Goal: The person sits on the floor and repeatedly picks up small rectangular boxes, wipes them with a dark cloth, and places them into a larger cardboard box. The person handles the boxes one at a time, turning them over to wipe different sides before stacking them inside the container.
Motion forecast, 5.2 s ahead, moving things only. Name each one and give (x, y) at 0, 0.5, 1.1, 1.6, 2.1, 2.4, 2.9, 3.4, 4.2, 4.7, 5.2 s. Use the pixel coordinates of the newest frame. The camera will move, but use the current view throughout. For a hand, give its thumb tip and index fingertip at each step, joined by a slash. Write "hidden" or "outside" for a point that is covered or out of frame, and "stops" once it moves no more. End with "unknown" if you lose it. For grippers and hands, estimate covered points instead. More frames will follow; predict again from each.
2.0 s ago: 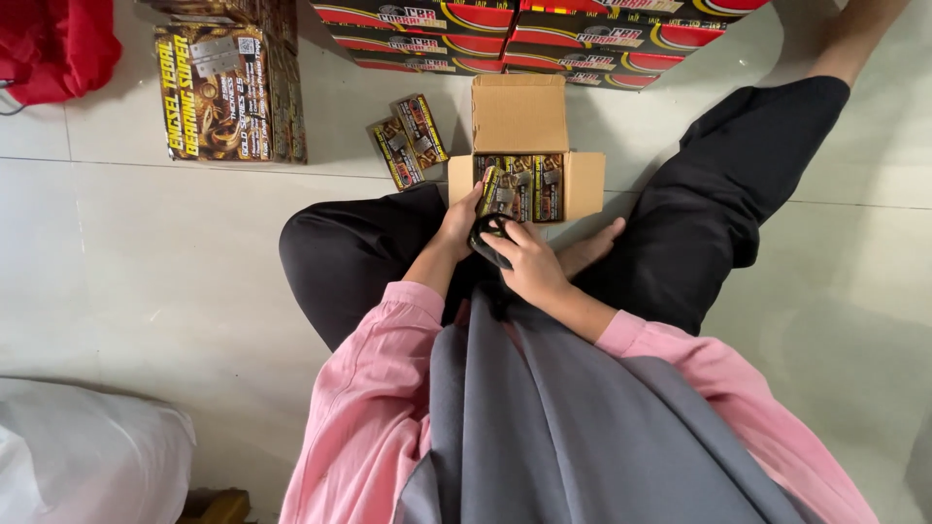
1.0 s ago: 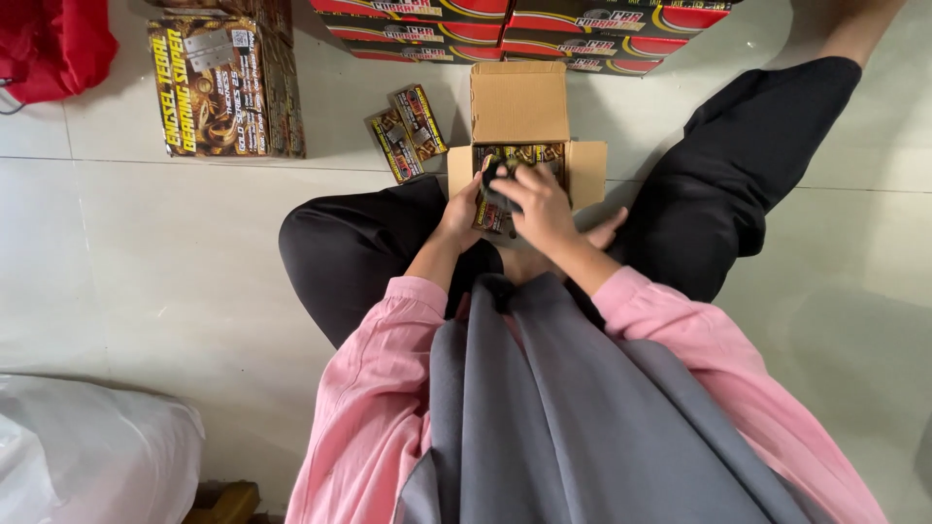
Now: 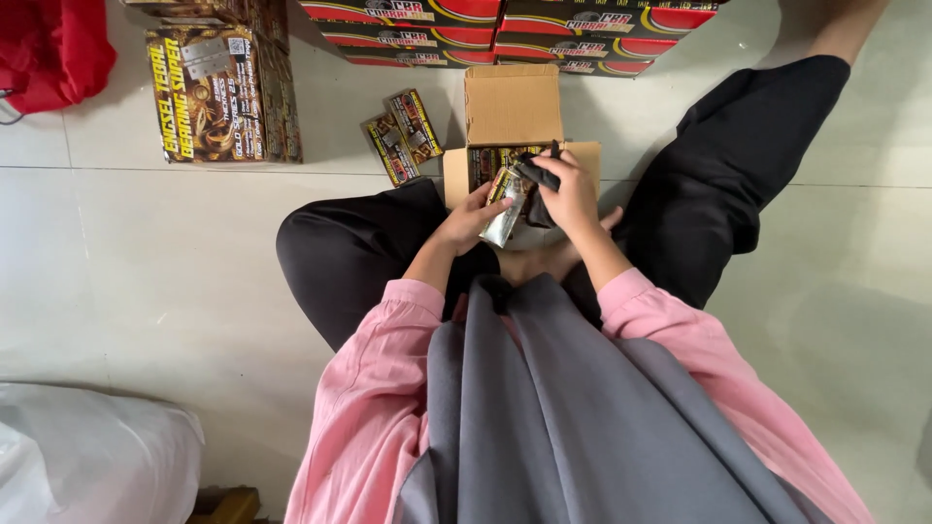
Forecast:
dark gray cloth: (539, 186) (543, 203) (538, 203) (526, 224) (509, 206) (491, 224) (489, 214) (487, 214) (486, 208) (485, 179) (504, 201)
small black and yellow printed box: (502, 207) (496, 210) (494, 229) (482, 228) (490, 187) (461, 198) (470, 203) (471, 195) (460, 190) (455, 176) (463, 215)
left hand: (518, 199)/(515, 184) (503, 189)/(509, 193) (507, 202)/(503, 223) (484, 186)/(499, 206) (488, 181)/(489, 171) (447, 167)/(462, 171) (460, 172)/(480, 183) (458, 167)/(477, 182) (445, 166)/(456, 165) (436, 166)/(440, 167) (463, 196)/(480, 201)
right hand: (543, 179)/(533, 160) (540, 195)/(530, 176) (539, 196)/(523, 181) (499, 221)/(498, 182) (493, 185)/(512, 166) (481, 227)/(472, 206) (484, 221)/(466, 220) (482, 220)/(468, 221) (479, 202)/(463, 197) (491, 176)/(472, 166) (495, 179)/(479, 166)

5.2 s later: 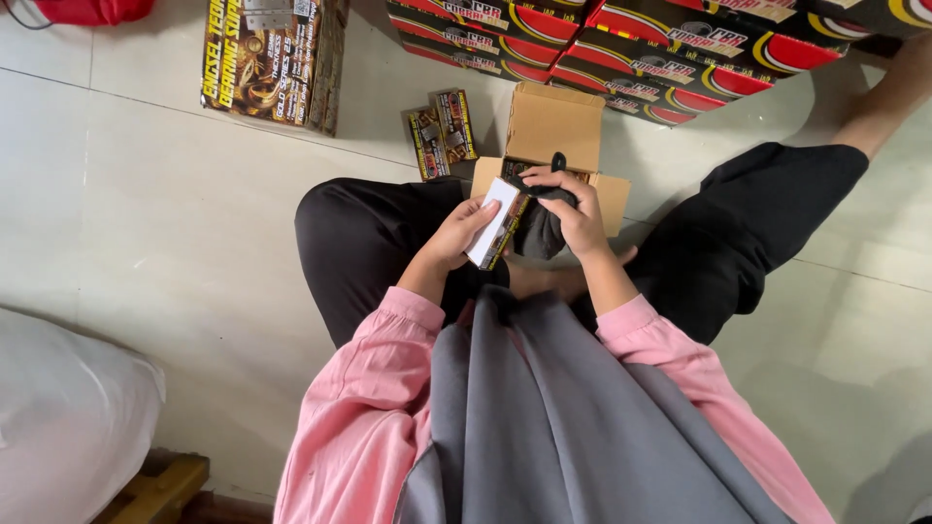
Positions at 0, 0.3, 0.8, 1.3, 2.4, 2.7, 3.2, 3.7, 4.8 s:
dark gray cloth: (542, 218) (533, 206) (514, 170) (506, 205) (501, 215) (510, 211) (509, 222) (509, 226) (555, 266)
small black and yellow printed box: (497, 223) (491, 210) (489, 196) (478, 185) (473, 177) (475, 178) (501, 184) (507, 190) (527, 193)
left hand: (502, 204)/(515, 213) (491, 190)/(504, 190) (488, 171)/(502, 183) (470, 166)/(489, 169) (476, 172)/(474, 167) (479, 172)/(474, 166) (480, 166)/(494, 146) (491, 171)/(505, 154) (529, 218)/(524, 163)
right hand: (539, 195)/(526, 179) (527, 176)/(516, 160) (510, 171)/(494, 164) (505, 204)/(488, 202) (499, 223)/(477, 225) (503, 219)/(485, 223) (508, 233)/(493, 238) (503, 241)/(490, 245) (542, 203)/(540, 214)

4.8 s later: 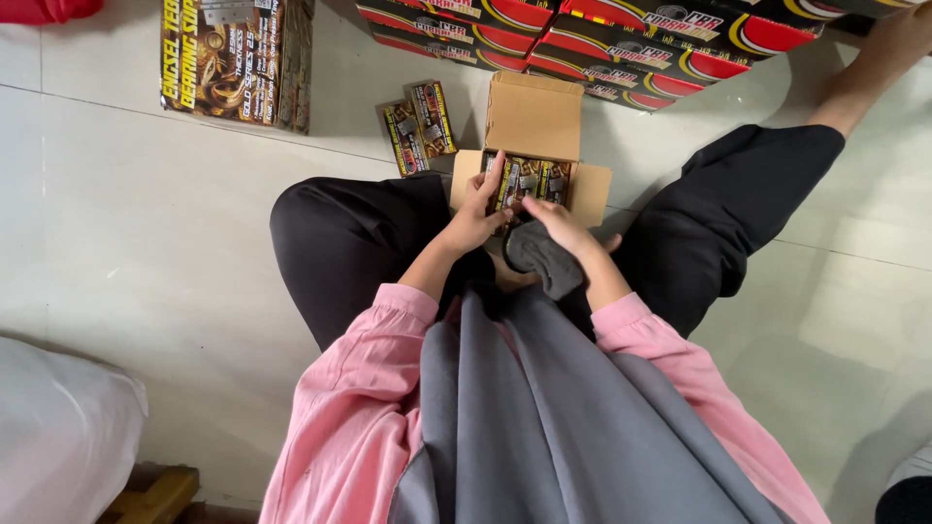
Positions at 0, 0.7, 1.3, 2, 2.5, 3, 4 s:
dark gray cloth: (540, 256) (525, 234) (511, 238) (517, 251) (547, 207) (486, 210) (482, 218)
small black and yellow printed box: (403, 138) (398, 127) (407, 125) (412, 140) (431, 152) (491, 177) (489, 180)
left hand: (511, 209)/(503, 154) (433, 156)/(397, 97) (442, 150)/(384, 100) (429, 143)/(394, 135) (434, 142)/(431, 119) (474, 166)/(496, 169) (471, 163)/(496, 179)
right hand: (524, 194)/(522, 204) (506, 193)/(525, 177) (501, 195)/(524, 183) (502, 218)/(510, 185) (566, 190)/(563, 185) (485, 226)/(470, 217) (474, 232)/(464, 227)

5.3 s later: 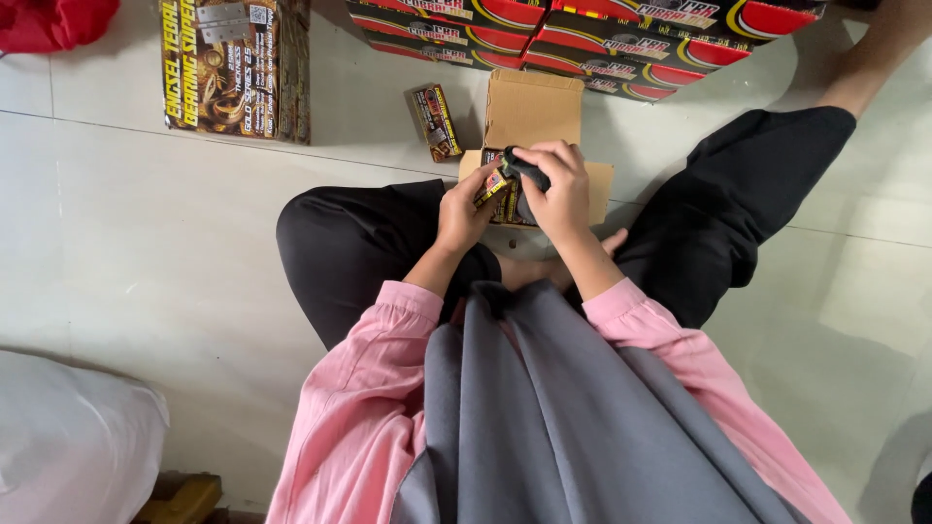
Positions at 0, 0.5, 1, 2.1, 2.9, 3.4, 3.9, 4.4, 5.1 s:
dark gray cloth: (524, 176) (512, 185) (513, 213) (487, 193) (481, 217) (500, 166) (503, 173) (486, 229) (541, 186)
small black and yellow printed box: (494, 183) (489, 187) (470, 182) (475, 183) (480, 178) (477, 199) (480, 202) (470, 178) (501, 214)
left hand: (507, 191)/(505, 159) (494, 197)/(492, 171) (485, 163)/(462, 148) (461, 162)/(474, 169) (469, 156)/(484, 164) (478, 161)/(491, 167) (483, 160)/(498, 167) (457, 155)/(465, 140) (502, 216)/(504, 177)
right hand: (529, 165)/(515, 151) (514, 177)/(500, 163) (510, 189)/(508, 178) (486, 193)/(474, 188) (485, 218)/(473, 217) (502, 163)/(489, 155) (507, 170)/(494, 163) (487, 229)/(476, 224) (533, 174)/(522, 156)

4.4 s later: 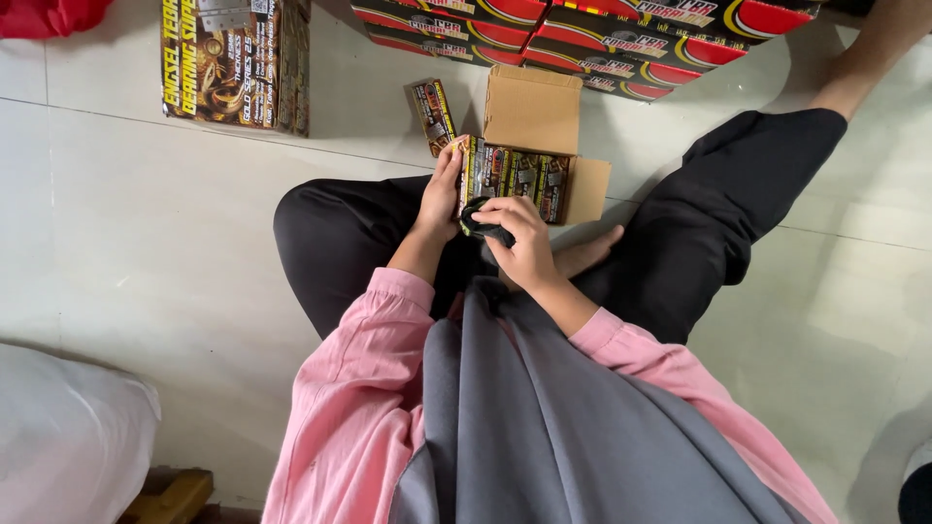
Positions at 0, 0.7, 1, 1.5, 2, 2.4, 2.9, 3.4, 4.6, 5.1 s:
dark gray cloth: (485, 223) (540, 181) (537, 204) (527, 200) (534, 203) (481, 194) (483, 199) (480, 181) (501, 165) (484, 201)
small black and yellow printed box: (469, 173) (499, 209) (497, 216) (487, 222) (477, 197) (463, 177) (465, 180) (467, 184) (482, 183) (480, 173)
left hand: (456, 150)/(464, 136) (500, 211)/(503, 172) (505, 205)/(514, 195) (498, 198)/(508, 193) (482, 169)/(496, 171) (459, 151)/(479, 163) (459, 158)/(473, 167) (462, 162)/(470, 167) (473, 135)/(504, 148) (467, 147)/(490, 155)
right hand: (486, 223)/(475, 217) (531, 169)/(521, 151) (536, 181)/(517, 166) (519, 174)/(503, 157) (535, 178)/(522, 159) (485, 199)/(469, 191) (481, 199)/(469, 195) (483, 179)/(472, 175) (502, 159)/(495, 148) (483, 201)/(474, 193)

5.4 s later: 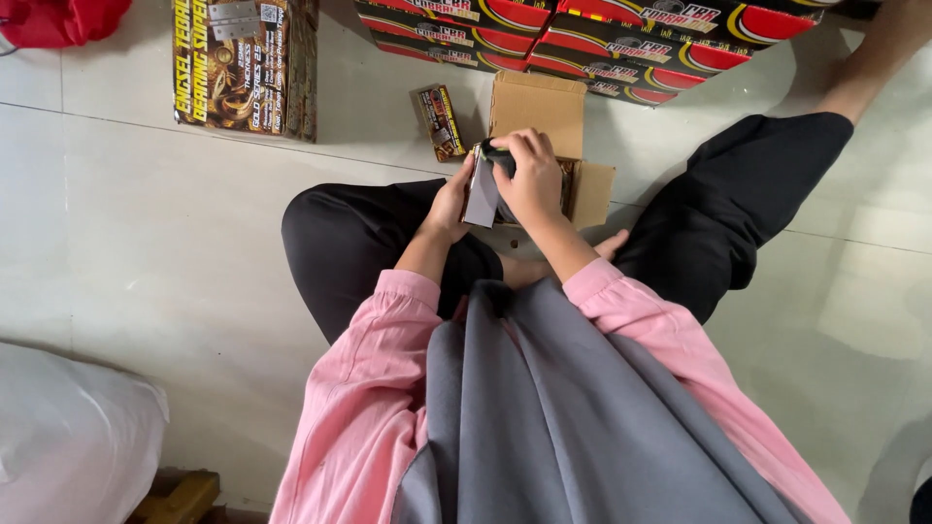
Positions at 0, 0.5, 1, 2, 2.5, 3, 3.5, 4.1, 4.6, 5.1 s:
dark gray cloth: (499, 159) (511, 163) (506, 178) (494, 187) (486, 218) (492, 205) (530, 222) (510, 202) (548, 183) (535, 270)
small black and yellow printed box: (482, 188) (486, 190) (483, 183) (477, 177) (472, 174) (481, 178) (494, 183) (495, 186) (506, 207) (514, 192)
left hand: (469, 158)/(491, 165) (474, 160)/(492, 160) (470, 145)/(493, 139) (464, 132)/(491, 138) (454, 146)/(475, 132) (466, 150)/(488, 137) (484, 171)/(484, 123) (484, 160)/(497, 149) (513, 195)/(495, 177) (497, 184)/(500, 174)
right hand: (500, 162)/(495, 148) (511, 161)/(504, 148) (505, 175)/(499, 167) (492, 189)/(492, 179) (487, 218)/(483, 214) (495, 202)/(485, 200) (533, 200)/(525, 186) (508, 201)/(501, 192) (556, 162)/(554, 145) (499, 218)/(511, 217)

